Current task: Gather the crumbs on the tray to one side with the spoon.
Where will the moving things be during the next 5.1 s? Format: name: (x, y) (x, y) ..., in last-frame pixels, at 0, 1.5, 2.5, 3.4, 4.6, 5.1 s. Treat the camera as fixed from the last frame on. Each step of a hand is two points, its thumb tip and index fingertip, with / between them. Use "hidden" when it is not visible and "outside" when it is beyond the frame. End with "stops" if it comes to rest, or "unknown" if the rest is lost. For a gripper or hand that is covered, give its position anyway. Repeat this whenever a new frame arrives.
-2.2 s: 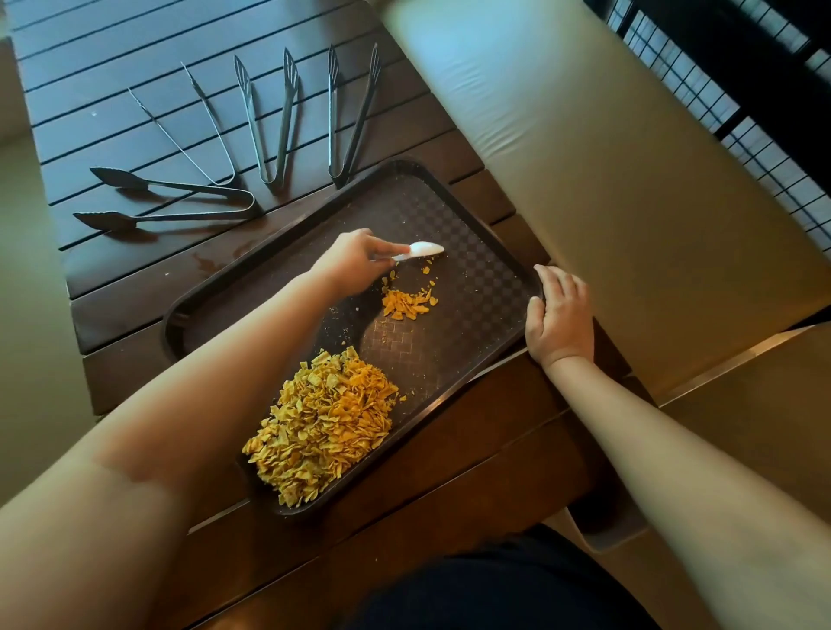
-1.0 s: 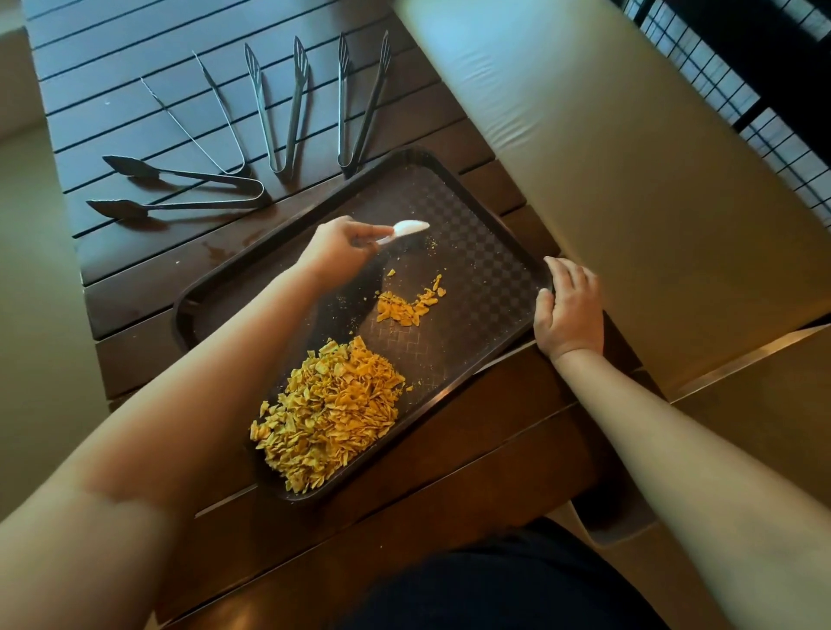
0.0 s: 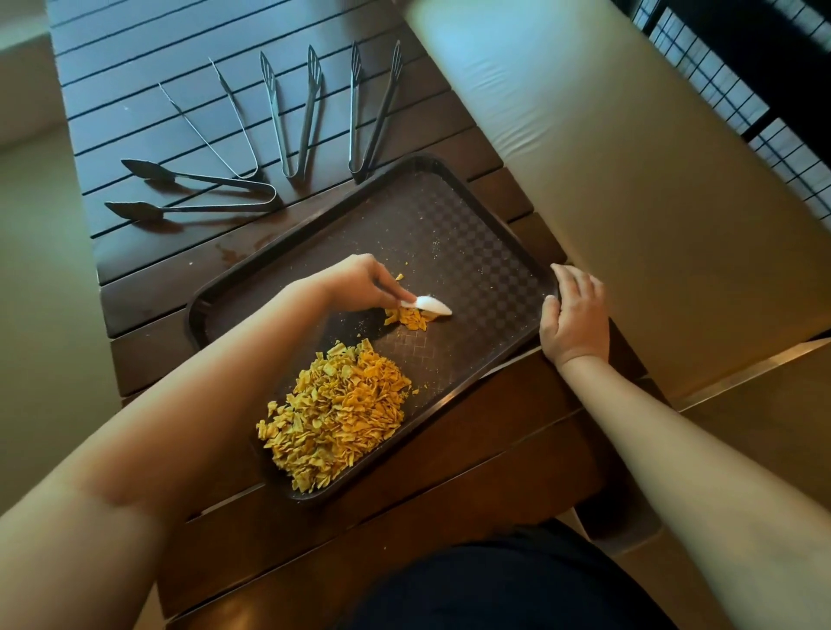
white plastic spoon: (419, 304) (366, 334) (377, 315) (392, 310) (352, 300) (382, 323)
left hand: (401, 303)/(415, 297) (350, 334)/(363, 330) (357, 316)/(372, 311) (371, 316)/(387, 308) (339, 307)/(348, 298) (367, 325)/(381, 315)

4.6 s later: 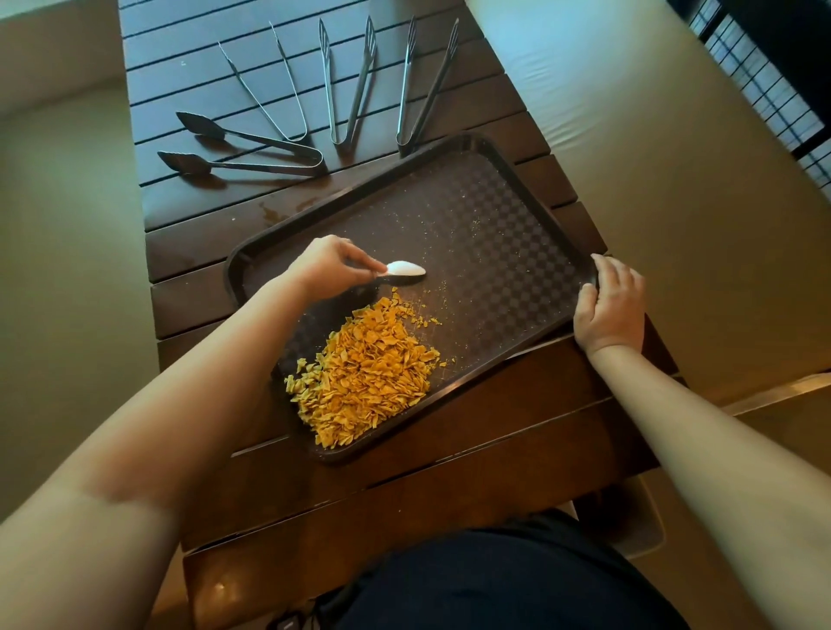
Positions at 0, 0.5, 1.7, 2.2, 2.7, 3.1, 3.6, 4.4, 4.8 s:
white plastic spoon: (390, 269) (418, 293) (361, 311) (379, 312) (408, 320) (409, 347) (388, 317) (349, 301) (323, 331)
left hand: (376, 274)/(385, 267) (403, 293)/(417, 285) (348, 310)/(358, 306) (365, 306)/(375, 306) (393, 314)/(404, 313) (402, 338)/(408, 336) (373, 316)/(384, 312) (336, 305)/(345, 300) (311, 334)/(321, 330)

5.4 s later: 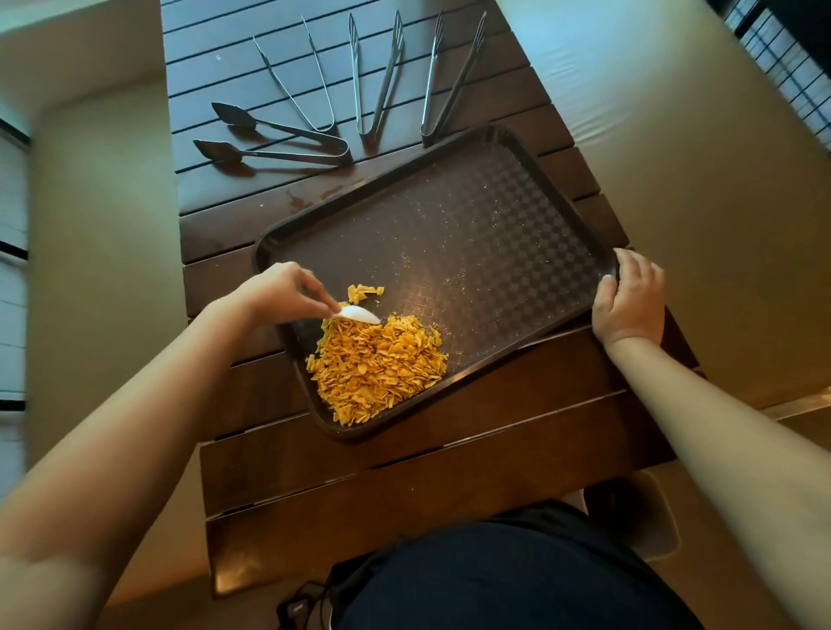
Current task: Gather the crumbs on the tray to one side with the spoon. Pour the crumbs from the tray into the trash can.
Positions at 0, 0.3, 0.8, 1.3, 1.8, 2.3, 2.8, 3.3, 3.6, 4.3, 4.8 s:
dark brown plastic tray: (430, 274) (430, 274) (430, 274) (430, 274) (423, 283) (414, 323) (434, 346) (546, 395) (638, 486) outside outside
white plastic spoon: (345, 312) (352, 274) (333, 278) (301, 280) (290, 317) (267, 295) (256, 297) (326, 352) (415, 407) (723, 468) (773, 460)
pile of yellow-orange crumbs: (377, 365) (374, 362) (374, 362) (374, 362) (368, 364) (326, 374) (323, 374) (419, 416) (501, 495) (778, 581) (803, 548)
left hand: (336, 311)/(343, 309) (341, 281)/(347, 275) (321, 284)/(328, 280) (298, 304)/(294, 282) (290, 343)/(265, 312) (264, 325)/(260, 294) (258, 318)/(273, 313) (339, 362)/(355, 361) (406, 431)/(436, 427) (699, 478)/(726, 495) (767, 474)/(752, 475)
right hand: (609, 270)/(618, 249) (610, 272)/(619, 251) (610, 271)/(618, 251) (610, 271)/(619, 249) (606, 285)/(614, 255) (594, 345)/(604, 363) (601, 370)/(598, 377) (727, 463)/(709, 454) (829, 580)/(801, 556) outside outside

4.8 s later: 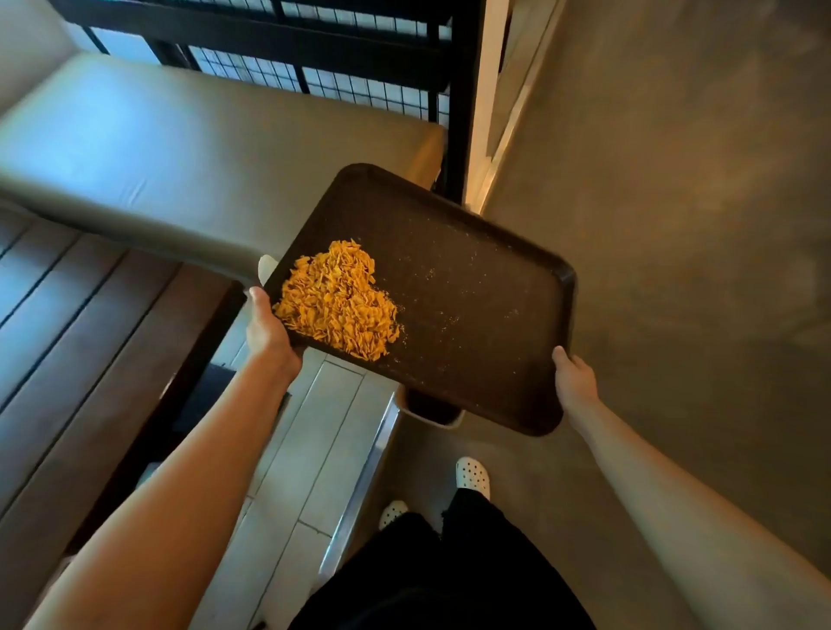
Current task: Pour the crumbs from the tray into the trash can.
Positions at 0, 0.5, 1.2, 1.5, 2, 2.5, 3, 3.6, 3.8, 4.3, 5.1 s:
dark brown plastic tray: (423, 297) (444, 344) (476, 394) (495, 411) (514, 431) (523, 437) (517, 439) stops
white plastic spoon: (266, 273) (322, 303) (388, 330) (410, 344) (409, 372) (430, 384) (422, 394) (433, 388) stops
pile of yellow-orange crumbs: (338, 301) (371, 336) (411, 367) (432, 381) (452, 396) stops
left hand: (259, 284)/(292, 292) (317, 321)/(337, 327) (375, 340)/(398, 349) (400, 353)/(418, 363) (405, 373)/(412, 382) (420, 388)/(423, 376) (412, 397)/(416, 389) (423, 394)/(427, 383) (423, 397)/(426, 385) (432, 391)/(435, 376) (425, 395)/(429, 381)
right hand: (558, 347)/(553, 353) (518, 291)/(531, 275) (487, 311)/(482, 296) (506, 333)/(499, 316) (526, 352)/(520, 335) (530, 357)/(524, 341) (524, 357)/(517, 341) (526, 358)/(519, 341) stops

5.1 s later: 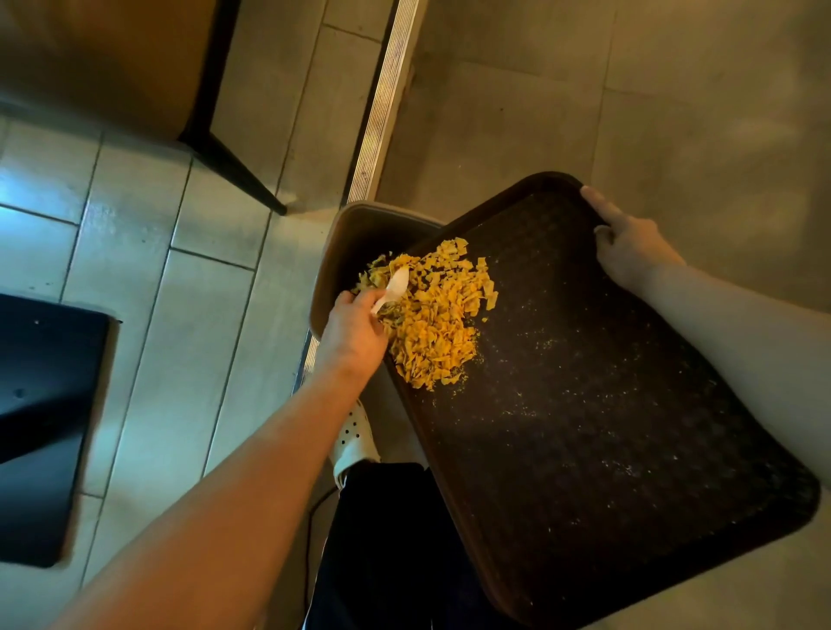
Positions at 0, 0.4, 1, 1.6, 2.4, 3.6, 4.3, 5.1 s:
dark brown plastic tray: (578, 396) (579, 396) (574, 398) (571, 402) (556, 403) (558, 401) (546, 401) (556, 404)
white plastic spoon: (392, 291) (387, 289) (394, 281) (399, 285) (413, 277) (391, 280) (433, 262) (388, 291)
left hand: (372, 313)/(378, 280) (371, 312)/(373, 278) (373, 308)/(377, 270) (388, 314)/(385, 273) (393, 301)/(397, 266) (370, 303)/(375, 270) (410, 280)/(417, 250) (369, 312)/(373, 278)

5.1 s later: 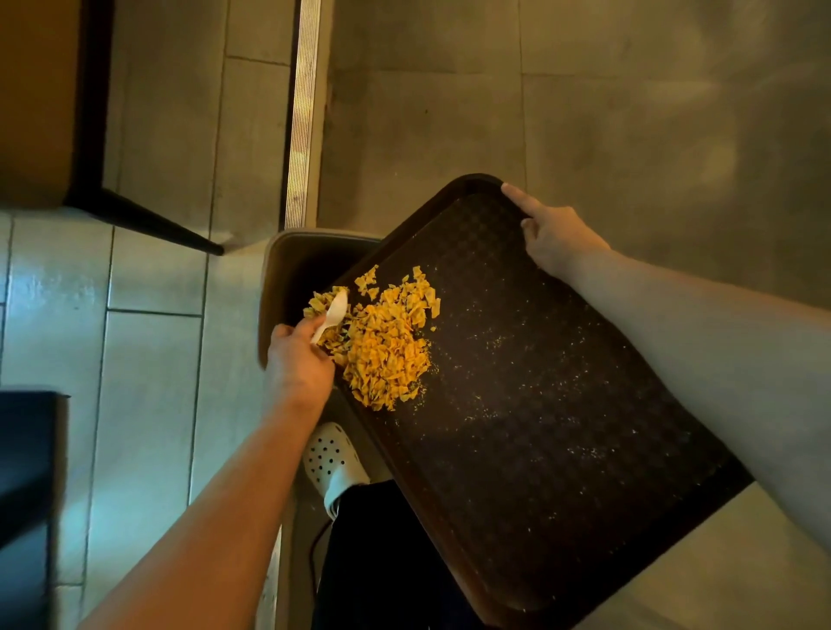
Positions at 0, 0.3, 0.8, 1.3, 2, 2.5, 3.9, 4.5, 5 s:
white plastic spoon: (331, 316) (357, 284) (328, 308) (322, 314) (348, 297) (330, 333) (344, 306) (359, 284) (327, 328)
left hand: (314, 341)/(313, 306) (336, 311)/(339, 276) (318, 340)/(316, 301) (308, 350)/(307, 310) (328, 335)/(330, 292) (309, 366)/(312, 326) (335, 338)/(332, 296) (346, 315)/(344, 273) (308, 358)/(310, 320)

